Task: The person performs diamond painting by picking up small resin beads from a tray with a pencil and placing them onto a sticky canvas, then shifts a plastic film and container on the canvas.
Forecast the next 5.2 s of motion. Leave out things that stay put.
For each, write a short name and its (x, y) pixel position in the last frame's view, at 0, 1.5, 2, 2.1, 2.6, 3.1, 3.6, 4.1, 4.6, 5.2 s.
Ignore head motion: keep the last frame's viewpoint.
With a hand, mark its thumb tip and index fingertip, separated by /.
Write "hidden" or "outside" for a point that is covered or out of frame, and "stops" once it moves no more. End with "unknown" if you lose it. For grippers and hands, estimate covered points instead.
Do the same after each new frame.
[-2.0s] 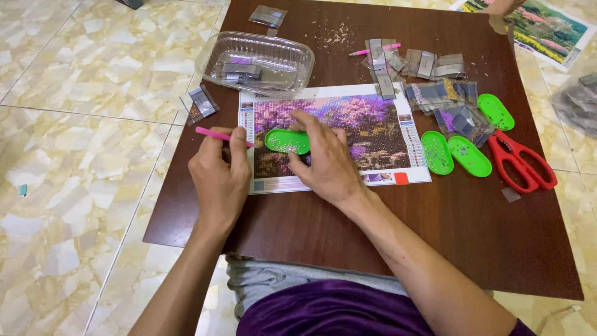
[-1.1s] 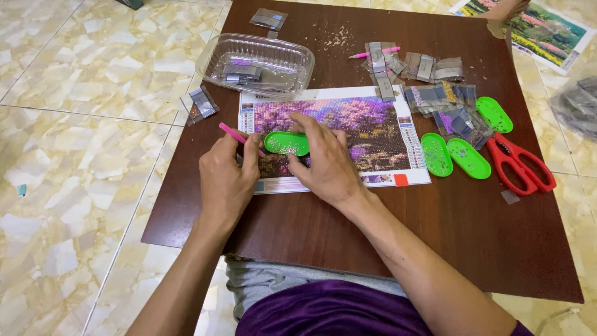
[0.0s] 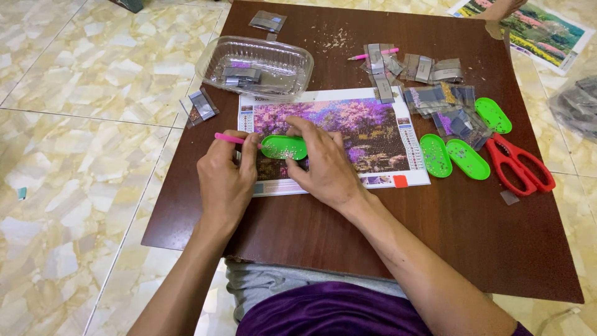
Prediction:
pink wax pencil: (238, 141) (237, 146) (250, 145) (253, 146) (211, 140) (206, 139) (211, 138) (213, 138) (218, 139) (191, 141)
green oval bead tray: (285, 147) (286, 145) (286, 145) (286, 145) (292, 138) (294, 138) (296, 137) (307, 136) (307, 139) (303, 139)
left hand: (256, 137)/(254, 142) (254, 141)/(250, 149) (262, 144)/(255, 153) (265, 145)/(256, 154) (221, 134)/(229, 145) (214, 131)/(223, 144) (220, 130)/(229, 144) (220, 129)/(229, 145) (230, 132)/(238, 146) (200, 132)/(209, 141)
right hand: (291, 162)/(287, 116) (291, 161)/(289, 116) (292, 161)/(289, 117) (292, 161)/(290, 117) (296, 154)/(300, 112) (297, 153)/(302, 111) (296, 151)/(304, 110) (309, 151)/(315, 111) (308, 155)/(313, 114) (306, 157)/(310, 116)

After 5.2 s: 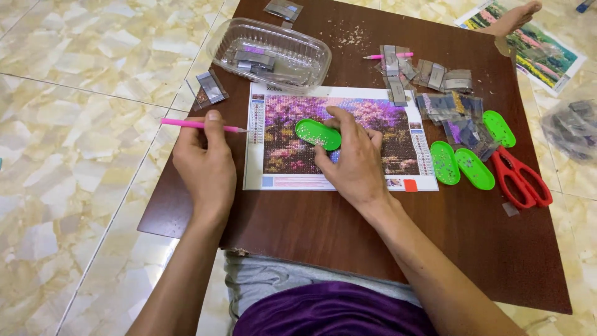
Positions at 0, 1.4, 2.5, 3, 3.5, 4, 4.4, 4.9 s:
pink wax pencil: (203, 126) (274, 121) (287, 130) (273, 121) (269, 116) (317, 111) (370, 135) (376, 142)
green oval bead tray: (318, 134) (389, 130) (414, 130) (415, 132) (407, 145) (401, 148) (398, 152) (397, 153)
diamond painting canvas with purple trees: (338, 137) (335, 137) (329, 136) (325, 136) (323, 135) (341, 135) stops
left hand: (214, 117)/(222, 127) (289, 114)/(293, 128) (296, 125)/(296, 139) (285, 117)/(284, 131) (279, 110)/(280, 122) (330, 106)/(335, 116) (388, 133)/(384, 137) (391, 142)/(386, 143)
right hand: (319, 153)/(328, 112) (385, 144)/(406, 108) (407, 146)/(431, 113) (410, 147)/(431, 114) (404, 158)/(424, 125) (396, 167)/(412, 132) (393, 168)/(407, 133) (393, 169)/(404, 134)

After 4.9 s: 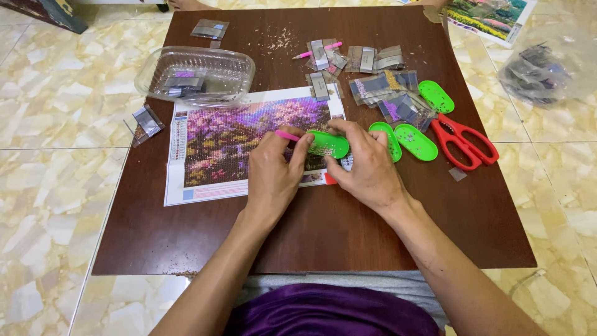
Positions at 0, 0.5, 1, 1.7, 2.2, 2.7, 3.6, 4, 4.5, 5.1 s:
pink wax pencil: (297, 139) (296, 139) (293, 137) (291, 136) (291, 136) (290, 137) (305, 143) (312, 144) (269, 130) (206, 128)
green oval bead tray: (326, 145) (327, 145) (327, 144) (327, 143) (326, 144) (341, 131) (340, 133) (340, 132) (340, 132) (326, 139)
left hand: (309, 136)/(308, 137) (308, 135)/(307, 138) (304, 134)/(304, 137) (302, 132)/(301, 135) (303, 133)/(302, 137) (300, 131)/(302, 137) (317, 142)/(314, 147) (323, 146)/(317, 148) (280, 126)/(288, 130) (213, 118)/(223, 125)
right hand: (328, 161)/(327, 125) (330, 161)/(327, 125) (330, 160)/(328, 125) (331, 162)/(329, 125) (330, 161)/(328, 126) (341, 149)/(348, 114) (340, 150)/(346, 116) (340, 150)/(347, 115) (341, 150)/(348, 115) (331, 156)/(332, 121)

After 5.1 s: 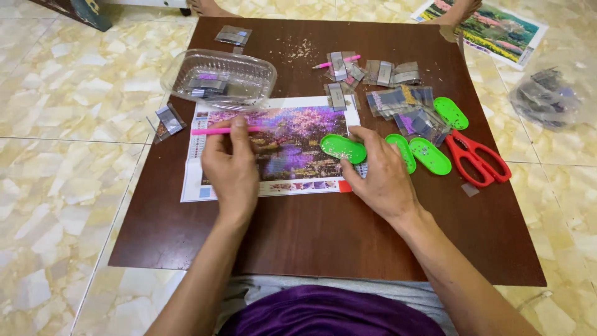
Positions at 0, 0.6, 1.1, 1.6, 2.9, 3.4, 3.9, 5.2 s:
pink wax pencil: (231, 130) (213, 136) (212, 137) (213, 137) (172, 142) (158, 150) (141, 160) (144, 159)
left hand: (239, 121)/(246, 129) (220, 127)/(225, 136) (220, 127)/(224, 136) (219, 127)/(225, 135) (170, 133)/(184, 138) (153, 137)/(164, 137) (135, 150)/(143, 148) (138, 148)/(149, 148)

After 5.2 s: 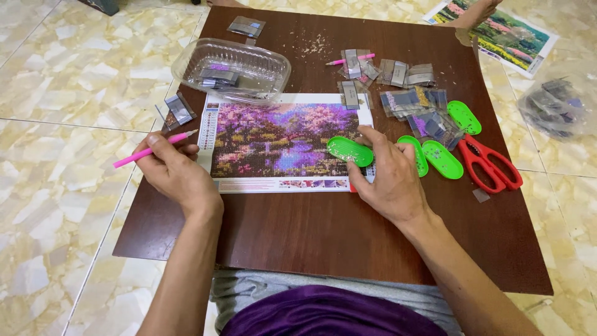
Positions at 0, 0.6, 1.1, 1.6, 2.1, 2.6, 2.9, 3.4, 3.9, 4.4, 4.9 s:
pink wax pencil: (155, 148) (157, 147) (171, 144) (184, 137) (263, 110) (332, 145) (331, 145) (318, 138) (255, 57) (266, 61) (267, 80)
green oval bead tray: (351, 151) (350, 151) (351, 152) (352, 151) (352, 151) (352, 154) (353, 154) (347, 144) (261, 60) (261, 60) (288, 75)
left hand: (150, 137)/(160, 137) (154, 136)/(166, 135) (167, 128)/(187, 140) (184, 127)/(204, 131) (268, 117)/(273, 123) (341, 172)/(341, 124) (339, 168)/(339, 128) (338, 161)/(328, 130) (254, 77)/(247, 50) (251, 74)/(262, 54) (292, 88)/(265, 74)
right hand: (350, 168)/(357, 130) (352, 168)/(356, 130) (354, 167)/(359, 129) (354, 167)/(359, 130) (354, 169)/(360, 130) (353, 169)/(358, 132) (353, 168)/(360, 133) (356, 168)/(368, 126) (356, 168)/(374, 122) (363, 155)/(365, 132) (359, 93)/(369, 72)

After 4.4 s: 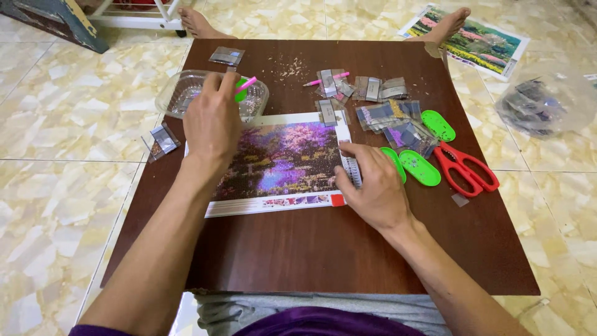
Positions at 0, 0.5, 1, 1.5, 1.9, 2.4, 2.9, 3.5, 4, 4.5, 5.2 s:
pink wax pencil: (241, 89) (240, 108) (283, 150) (285, 152) (268, 133) (263, 133) (275, 134) (281, 137) (279, 135) (264, 125) (274, 129)
green oval bead tray: (235, 89) (258, 101) (298, 151) (301, 155) stops
small clear bag of purple beads: (330, 82) (330, 82) (331, 82) (333, 76) (330, 89) (312, 128) (316, 135) (321, 138) (322, 136) (306, 139) (305, 136)
left hand: (227, 102)/(235, 84) (264, 113)/(237, 103) (299, 163)/(280, 148) (300, 171)/(281, 154) (290, 138)/(286, 140) (300, 139)/(295, 136) (309, 150)/(301, 137) (291, 156)/(299, 141) (288, 151)/(294, 141) (299, 135)/(297, 135) (297, 150)/(294, 143)
right hand: (339, 171)/(338, 148) (333, 111)/(341, 91) (325, 102)/(329, 92) (335, 94)/(335, 87) (354, 110)/(339, 98) (340, 148)/(325, 136) (340, 150)/(328, 144) (348, 148)/(338, 143) (343, 147)/(337, 140) (326, 147)/(316, 139) (317, 145)/(315, 123)

